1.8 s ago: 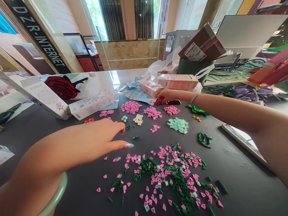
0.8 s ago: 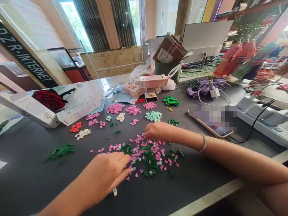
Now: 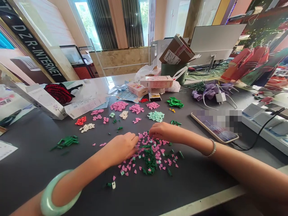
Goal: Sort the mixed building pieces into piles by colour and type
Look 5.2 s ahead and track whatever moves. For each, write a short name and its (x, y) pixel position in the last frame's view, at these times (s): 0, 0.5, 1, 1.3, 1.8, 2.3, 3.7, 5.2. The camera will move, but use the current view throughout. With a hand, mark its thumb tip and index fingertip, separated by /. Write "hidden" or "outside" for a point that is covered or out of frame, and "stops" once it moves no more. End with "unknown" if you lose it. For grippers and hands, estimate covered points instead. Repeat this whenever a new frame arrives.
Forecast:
left hand: (136, 147)/(134, 146) (133, 143)/(134, 146) (135, 143)/(133, 148) (136, 143)/(132, 148) (138, 141)/(133, 147) (144, 138)/(138, 141) (141, 136)/(139, 140) (162, 126)/(155, 131)
right hand: (153, 136)/(152, 140) (158, 139)/(157, 145) (159, 140)/(158, 145) (157, 139)/(158, 144) (158, 140)/(159, 142) (157, 139)/(160, 143) (159, 127)/(159, 128) (152, 127)/(161, 129)

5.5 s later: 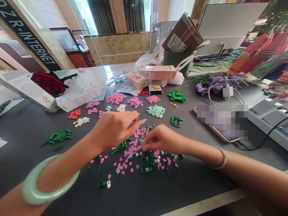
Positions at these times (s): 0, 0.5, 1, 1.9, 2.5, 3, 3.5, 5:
left hand: (142, 122)/(132, 126) (100, 133)/(93, 141) (113, 163)/(104, 168) (117, 169)/(115, 172) (120, 196)/(116, 198) (117, 209)/(112, 206) (98, 183)/(91, 181) (88, 159)/(83, 167)
right hand: (143, 149)/(148, 152) (140, 155)/(142, 159) (129, 150)/(134, 150) (133, 157)/(128, 162) (128, 168)/(130, 166) (95, 190)/(112, 194) (99, 168)/(108, 179) (120, 141)/(114, 146)

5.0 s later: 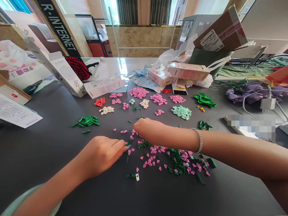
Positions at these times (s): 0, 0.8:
left hand: (123, 147)/(116, 154) (128, 144)/(119, 152)
right hand: (147, 135)/(141, 140) (187, 129)/(189, 130)

